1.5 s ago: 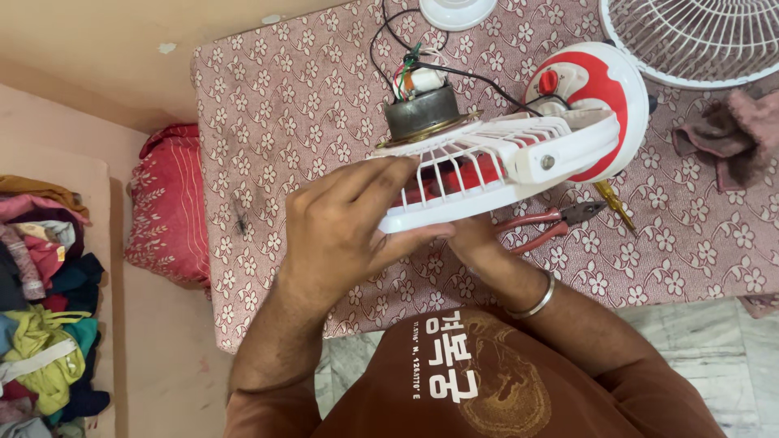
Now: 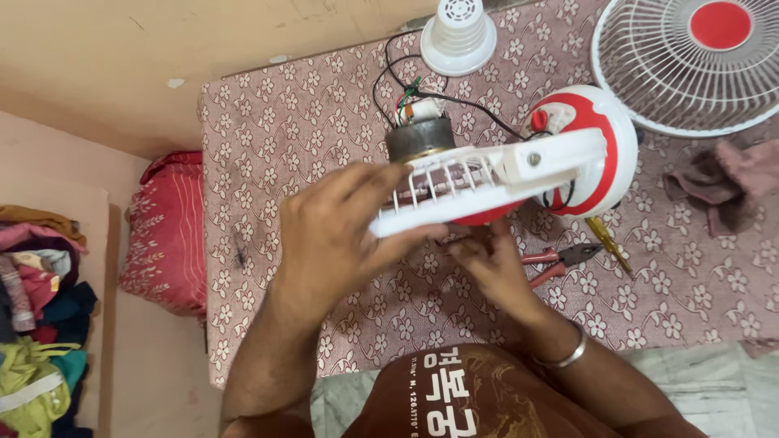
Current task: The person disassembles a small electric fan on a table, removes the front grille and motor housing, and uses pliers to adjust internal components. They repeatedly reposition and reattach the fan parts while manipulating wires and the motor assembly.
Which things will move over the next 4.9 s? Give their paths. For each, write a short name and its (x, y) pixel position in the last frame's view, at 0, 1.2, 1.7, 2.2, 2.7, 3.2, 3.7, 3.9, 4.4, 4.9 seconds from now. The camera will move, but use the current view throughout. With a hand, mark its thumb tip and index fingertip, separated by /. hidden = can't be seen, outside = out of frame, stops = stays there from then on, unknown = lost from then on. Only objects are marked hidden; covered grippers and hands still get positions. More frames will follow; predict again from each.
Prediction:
white and red electric fan: (484, 168) (470, 194) (460, 170) (460, 175) (455, 168) (457, 167) (454, 166) (458, 170) (460, 185) (460, 190)
left hand: (442, 237)/(403, 167) (393, 216)/(375, 148) (363, 210)/(339, 168) (346, 214)/(344, 174) (349, 218)/(350, 173) (344, 206)/(349, 175) (343, 208)/(348, 175) (344, 209)/(351, 177) (358, 220)/(353, 191) (355, 222)/(353, 198)
right hand: (457, 245)/(470, 204) (579, 202)/(596, 185) (587, 205)/(627, 198) (511, 203)/(551, 168) (508, 201)/(554, 168) (452, 222)/(460, 207) (461, 206)/(463, 195) (463, 208)/(468, 200) (454, 245)/(464, 227) (454, 233)/(451, 225)

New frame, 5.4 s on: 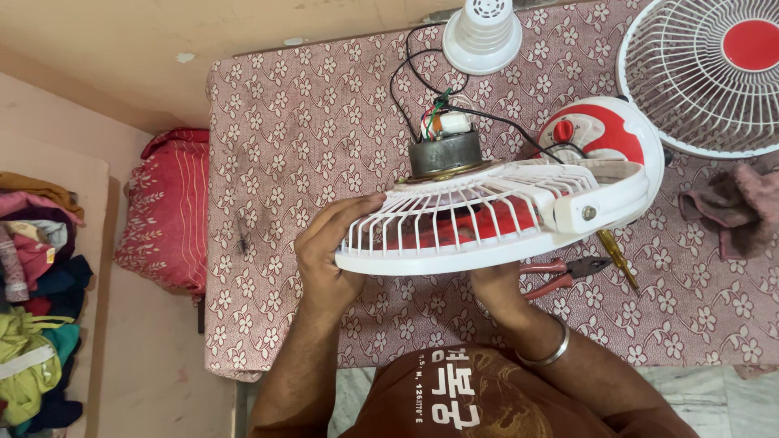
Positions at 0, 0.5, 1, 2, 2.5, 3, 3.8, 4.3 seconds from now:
right hand: (472, 247)/(463, 231) (469, 246)/(463, 234) (471, 246)/(465, 231) (449, 234)/(457, 229) (452, 232)/(465, 214) (458, 233)/(459, 226) stops

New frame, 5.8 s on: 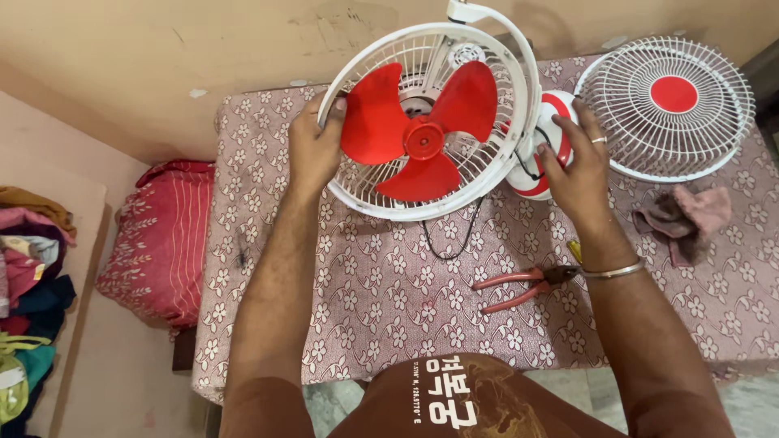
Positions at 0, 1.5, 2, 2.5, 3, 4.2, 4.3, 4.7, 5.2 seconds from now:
white and red electric fan: (441, 131) (468, 182) (457, 192) (457, 205) (460, 204) (459, 202) (459, 202) (458, 203) (449, 203)
left hand: (340, 102)/(342, 92) (393, 208)/(389, 196) (374, 237)/(380, 210) (438, 243)/(401, 154) (458, 219)/(417, 148) (463, 218)/(411, 157) (458, 221)/(406, 154) (412, 219)/(385, 171) (425, 239)/(390, 182)
right hand: (542, 147)/(556, 118) (557, 160)/(624, 124) (551, 181)/(605, 155) (553, 199)/(595, 178) (559, 208)/(593, 188) (563, 207)/(599, 189) (562, 207)/(599, 189) (578, 222)/(616, 193) (479, 236)/(491, 227)

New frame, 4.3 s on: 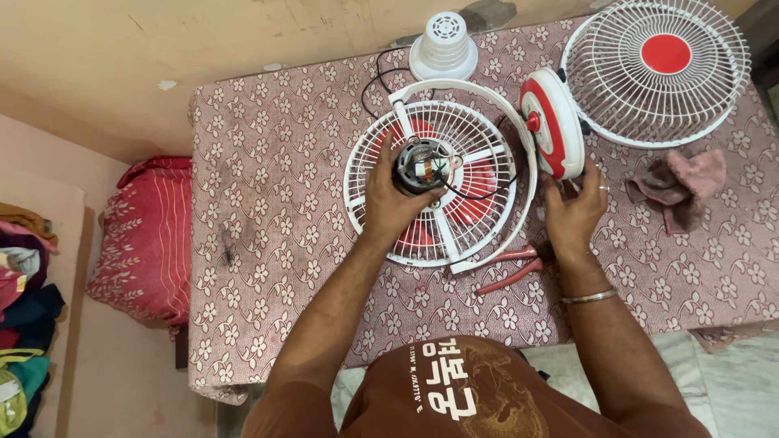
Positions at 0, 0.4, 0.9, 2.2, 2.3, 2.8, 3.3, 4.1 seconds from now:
left hand: (444, 197)/(388, 133) (399, 198)/(368, 152) (413, 218)/(374, 163) (433, 214)/(390, 138) (436, 209)/(393, 133) (437, 200)/(405, 140) stops
right hand: (547, 176)/(582, 156) (563, 190)/(599, 158) (466, 210)/(477, 201) (442, 274)/(451, 236) (445, 285)/(449, 238) (468, 277)/(443, 234) (456, 285)/(445, 235) (455, 286)/(442, 235)

